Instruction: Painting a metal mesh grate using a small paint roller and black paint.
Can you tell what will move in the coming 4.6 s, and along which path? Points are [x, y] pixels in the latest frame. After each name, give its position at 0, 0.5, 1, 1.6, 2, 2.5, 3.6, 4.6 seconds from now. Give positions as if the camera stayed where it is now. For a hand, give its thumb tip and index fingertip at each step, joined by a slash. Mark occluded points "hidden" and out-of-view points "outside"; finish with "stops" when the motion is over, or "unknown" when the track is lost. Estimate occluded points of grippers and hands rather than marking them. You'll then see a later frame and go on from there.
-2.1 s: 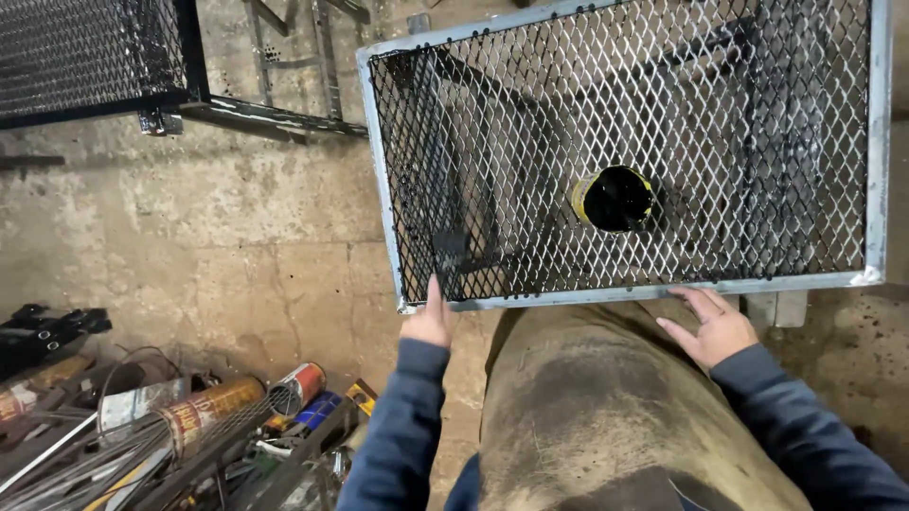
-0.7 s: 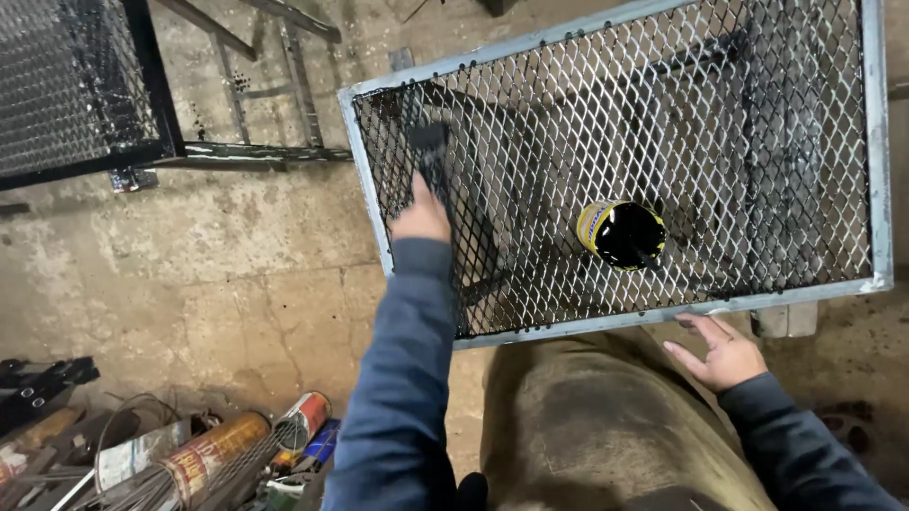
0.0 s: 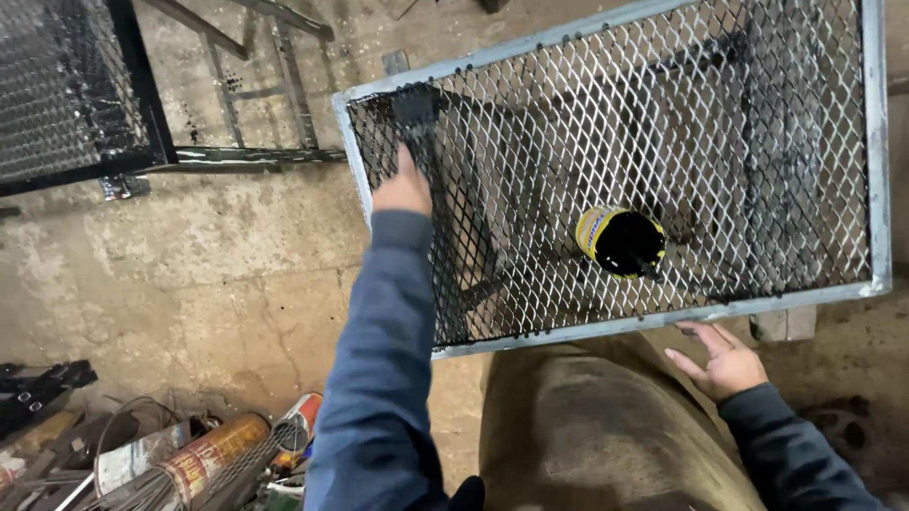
small black paint roller: [409, 124] [414, 118] [422, 107] [431, 106] [461, 274] [451, 200] [449, 120] [470, 94]
left hand: [419, 173]/[400, 145] [420, 161]/[405, 137] [435, 151]/[418, 128] [443, 156]/[423, 130] [473, 320]/[452, 293] [463, 250]/[438, 218] [456, 167]/[438, 136] [482, 142]/[462, 123]
right hand: [672, 354]/[685, 324] [671, 356]/[683, 327] [671, 358]/[684, 331] [680, 361]/[694, 334] [675, 351]/[685, 319] [686, 353]/[697, 322] [689, 358]/[701, 329] [691, 357]/[703, 331]

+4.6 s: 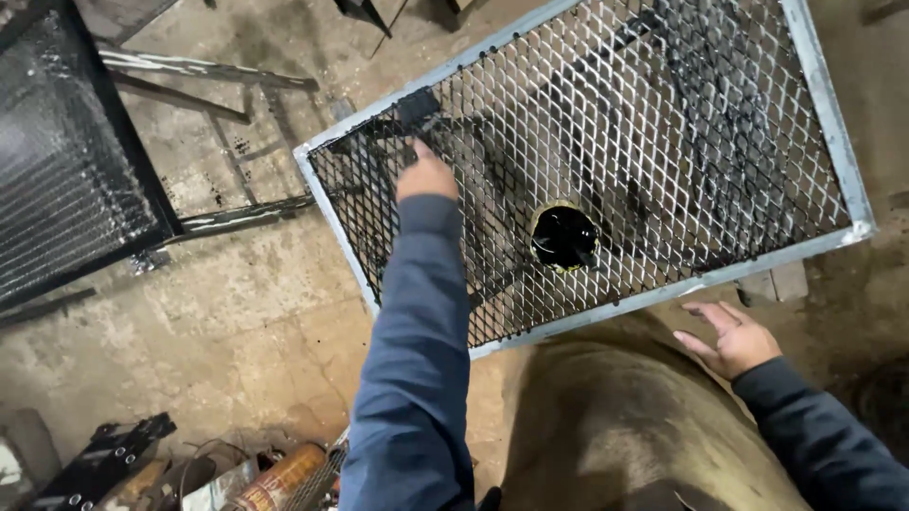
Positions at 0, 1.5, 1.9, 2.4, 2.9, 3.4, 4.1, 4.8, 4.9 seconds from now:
small black paint roller: [418, 124] [452, 290] [430, 173] [497, 328] [484, 319] [484, 322] [503, 327] [474, 338] [489, 332]
left hand: [438, 164]/[417, 150] [463, 342]/[440, 312] [452, 214]/[424, 194] [513, 379]/[490, 351] [507, 372]/[477, 343] [500, 378]/[475, 345] [446, 358]/[479, 333] [420, 371]/[451, 343] [442, 366]/[469, 339]
right hand: [681, 337]/[690, 308] [694, 332]/[702, 300] [674, 350]/[684, 319] [668, 336]/[677, 307] [695, 335]/[699, 303] [691, 334]/[694, 300] [668, 358]/[679, 332] [675, 364]/[688, 337] [677, 366]/[689, 339]

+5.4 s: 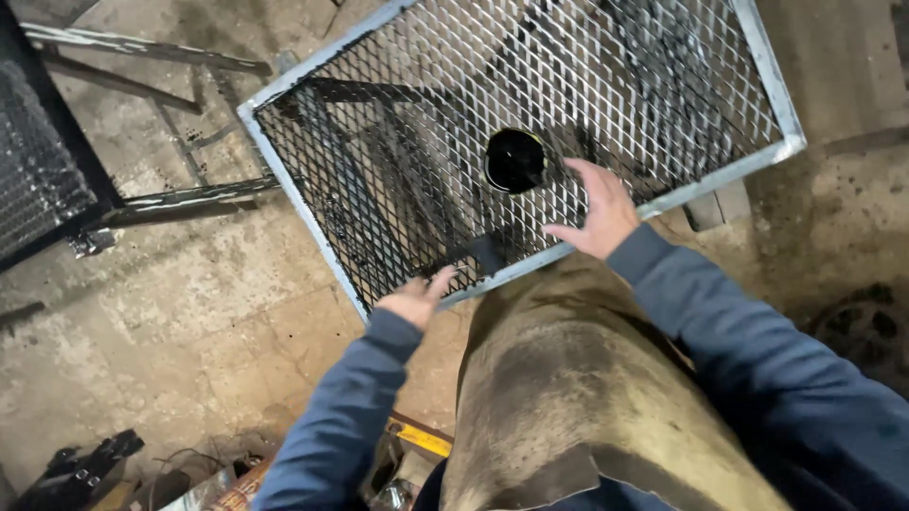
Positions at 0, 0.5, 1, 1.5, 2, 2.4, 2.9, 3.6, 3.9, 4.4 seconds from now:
small black paint roller: [470, 263] [453, 272] [470, 255] [534, 170] [590, 118] [606, 109] [461, 134] [408, 231] [402, 248] [428, 225]
yellow can of black paint: [514, 160] [520, 165] [624, 114] [653, 94] [660, 103] stops
thin black-handled paintbrush: [534, 177] [534, 177] [534, 177] [534, 177] [686, 125] [692, 96] [687, 111] stops
left hand: [426, 295]/[450, 271] [411, 327]/[429, 289] [445, 300]/[450, 293] [522, 230]/[513, 216] [571, 196]/[551, 170] [583, 184]/[571, 148] [466, 213]/[456, 192] [428, 293]/[415, 281] [424, 304]/[414, 290] [446, 292]/[436, 274]
right hand: [547, 229]/[569, 161] [510, 197]/[530, 137] [595, 151]/[605, 108] [641, 152]/[701, 55] [684, 141]/[691, 105] [700, 108]/[708, 81] [818, 5]/outside outside/[755, 18] outside/[743, 15] outside/[750, 14]

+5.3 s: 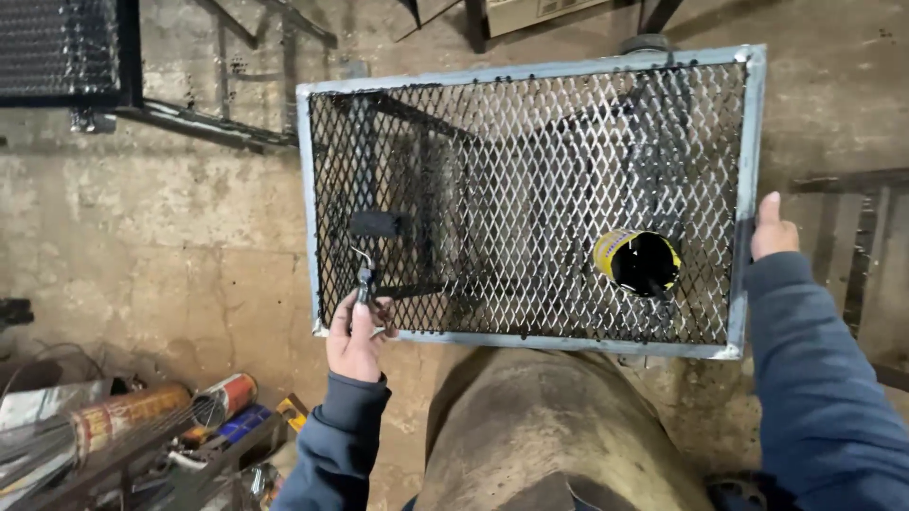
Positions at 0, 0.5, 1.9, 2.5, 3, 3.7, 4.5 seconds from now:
small black paint roller: [369, 248] [331, 261] [640, 310] [657, 304] [646, 293] [642, 290] [641, 287]
thin black-handled paintbrush: [659, 290] [659, 290] [676, 318] [701, 320] [714, 328] [711, 322] [705, 322]
left hand: [359, 309]/[362, 292] [328, 325]/[328, 306] [589, 344]/[599, 317] [618, 341]/[626, 319] [616, 318]/[626, 300] [613, 310]/[626, 293] [608, 305]/[626, 290]
right hand: [774, 193]/[763, 224] [776, 195]/[757, 231] [669, 332]/[687, 313] [711, 338]/[728, 326] [726, 351]/[746, 338] [719, 345]/[740, 332] [716, 340]/[736, 327]

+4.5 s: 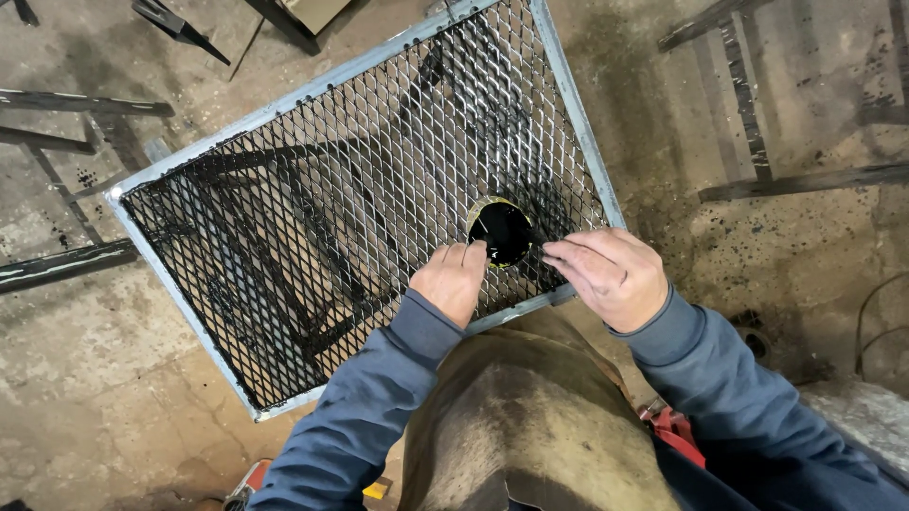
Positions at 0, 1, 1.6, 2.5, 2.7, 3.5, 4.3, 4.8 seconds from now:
left hand: [470, 267]/[479, 246] [489, 265]/[482, 247] stops

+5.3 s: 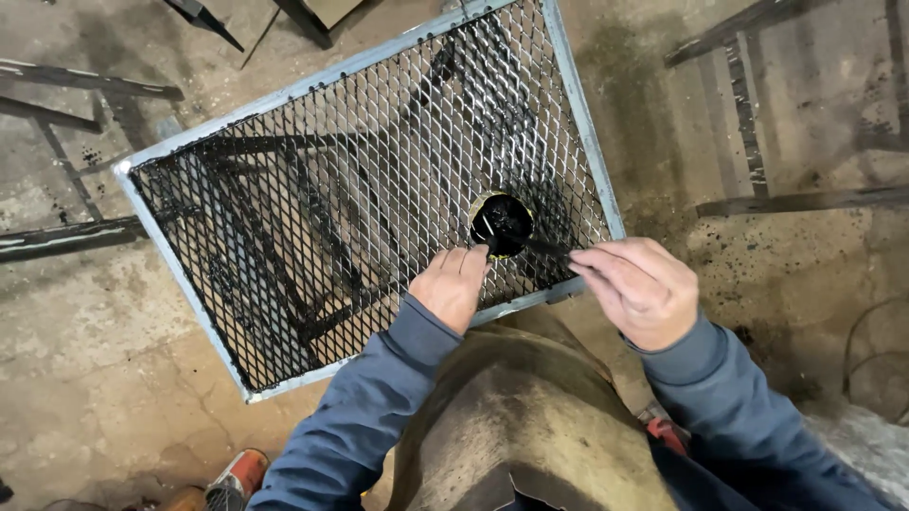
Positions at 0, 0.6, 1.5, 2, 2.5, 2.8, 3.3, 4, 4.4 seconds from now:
small black paint roller: [493, 233] [447, 272] [368, 293] [362, 282] [333, 232] [366, 285] [351, 286] [341, 319] [287, 164]
thin black-handled paintbrush: [548, 248] [552, 244] [536, 233] [513, 238] stops
left hand: [487, 268]/[481, 248] [428, 326]/[414, 307] [387, 327]/[364, 305] [387, 321]/[358, 302] [365, 277]/[343, 260] [392, 328]/[366, 307] [367, 336]/[345, 312] [357, 362]/[333, 338] [309, 210]/[286, 189]
right hand: [573, 269]/[578, 254] [580, 252]/[588, 246] [528, 249]/[536, 225] [623, 485]/[574, 452] outside [581, 390]/[559, 367] [649, 346]/[653, 330] unknown

